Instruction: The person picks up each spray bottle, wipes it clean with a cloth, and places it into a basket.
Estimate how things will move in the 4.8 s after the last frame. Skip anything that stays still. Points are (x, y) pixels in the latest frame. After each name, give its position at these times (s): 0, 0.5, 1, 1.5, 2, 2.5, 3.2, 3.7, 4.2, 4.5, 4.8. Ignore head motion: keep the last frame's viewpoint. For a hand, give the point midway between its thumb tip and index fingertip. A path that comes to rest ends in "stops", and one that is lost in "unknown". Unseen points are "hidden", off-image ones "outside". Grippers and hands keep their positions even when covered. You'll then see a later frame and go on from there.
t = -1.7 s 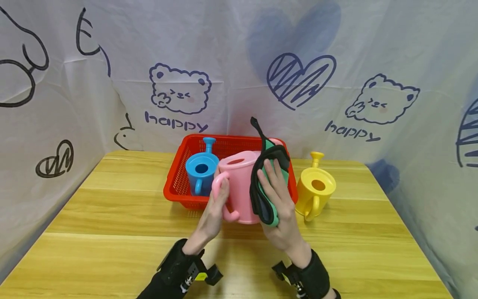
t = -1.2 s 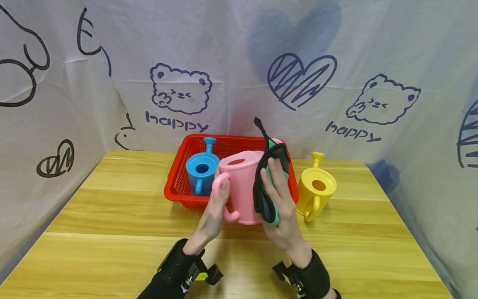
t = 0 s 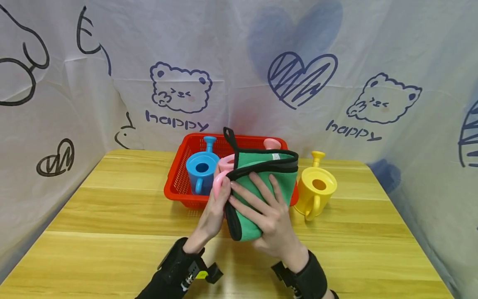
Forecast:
pink watering can: (225, 168) (230, 172) (244, 185) (243, 184) (240, 184) (234, 183) (216, 177) (215, 177) (225, 178) (231, 182) (238, 184)
green cloth with black trim: (259, 188) (263, 183) (267, 180) (269, 180) (265, 179) (261, 185) (249, 191) (248, 191) (254, 188) (258, 186) (263, 182)
left hand: (237, 170) (236, 170) (230, 166) (226, 165) (224, 164) (226, 169) (220, 163) (219, 164) (228, 168) stops
right hand: (233, 205) (238, 199) (258, 178) (258, 174) (256, 179) (248, 192) (232, 205) (230, 205) (239, 197) (245, 193) (252, 187)

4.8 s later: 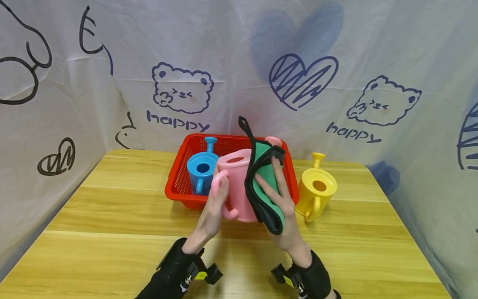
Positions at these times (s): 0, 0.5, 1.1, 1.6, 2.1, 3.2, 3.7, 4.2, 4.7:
pink watering can: (239, 184) (241, 184) (227, 172) (242, 184) (227, 170) (231, 174) (243, 186) (237, 185) (215, 174)
green cloth with black trim: (264, 183) (267, 183) (258, 189) (267, 182) (257, 187) (260, 186) (269, 181) (263, 184) (249, 191)
left hand: (227, 166) (231, 167) (233, 167) (233, 167) (236, 166) (240, 170) (234, 167) (230, 170) (224, 164)
right hand: (253, 188) (254, 186) (241, 196) (255, 186) (240, 198) (245, 193) (258, 183) (249, 190) (231, 204)

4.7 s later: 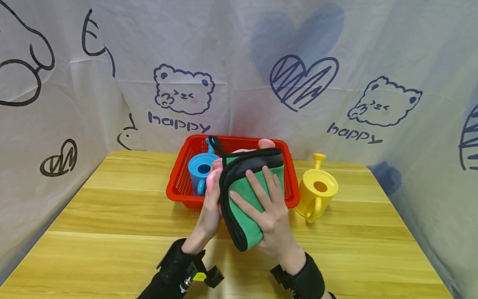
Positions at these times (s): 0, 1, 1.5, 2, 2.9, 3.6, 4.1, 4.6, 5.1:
pink watering can: (216, 175) (237, 184) (245, 184) (254, 183) (248, 182) (242, 176) (250, 182) (259, 183) (258, 181)
green cloth with black trim: (250, 192) (264, 184) (274, 180) (288, 183) (273, 184) (267, 185) (275, 185) (289, 185) (287, 183)
left hand: (225, 165) (233, 173) (234, 169) (240, 175) (235, 173) (234, 172) (237, 173) (243, 176) (238, 186)
right hand: (232, 205) (251, 191) (262, 179) (269, 183) (260, 183) (248, 194) (263, 177) (280, 179) (271, 183)

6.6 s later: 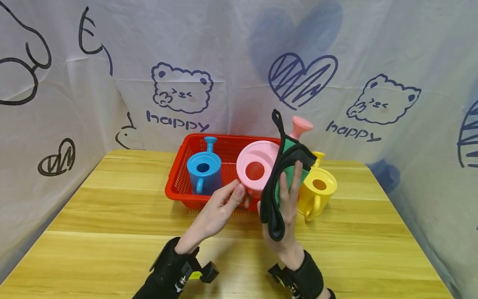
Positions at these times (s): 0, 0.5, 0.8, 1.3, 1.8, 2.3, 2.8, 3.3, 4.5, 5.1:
pink watering can: (258, 171) (254, 165) (244, 164) (242, 164) (233, 164) (236, 165) (229, 163) (241, 174) (216, 175) (240, 189)
green cloth with black trim: (285, 182) (280, 185) (273, 185) (279, 187) (288, 183) (292, 183) (302, 182) (305, 177) (254, 185) (266, 178)
left hand: (246, 190) (238, 190) (233, 191) (239, 186) (236, 195) (237, 197) (229, 194) (233, 203) (244, 208) (239, 216)
right hand: (267, 183) (266, 188) (263, 184) (271, 187) (287, 189) (291, 182) (302, 183) (298, 182) (239, 197) (253, 186)

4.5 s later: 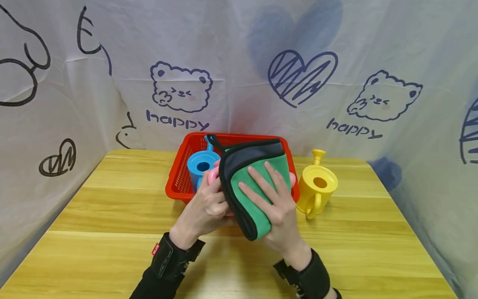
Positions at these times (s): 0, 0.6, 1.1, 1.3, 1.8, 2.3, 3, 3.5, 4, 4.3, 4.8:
pink watering can: (216, 174) (240, 188) (217, 178) (219, 178) (241, 187) (218, 179) (222, 174) (225, 176) (217, 171) stops
green cloth with black trim: (254, 184) (266, 176) (256, 183) (257, 183) (266, 177) (256, 183) (258, 182) (259, 182) (255, 185) stops
right hand: (239, 196) (253, 184) (239, 199) (241, 196) (254, 184) (240, 199) (243, 195) (245, 191) (242, 198) (242, 196) (240, 200)

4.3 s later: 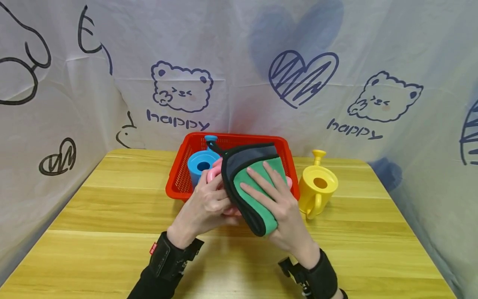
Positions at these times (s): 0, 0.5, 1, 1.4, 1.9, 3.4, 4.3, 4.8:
pink watering can: (217, 170) (215, 170) (214, 169) (229, 177) (233, 182) (226, 177) stops
right hand: (243, 196) (240, 200) (239, 201) (248, 190) (250, 189) (247, 194) stops

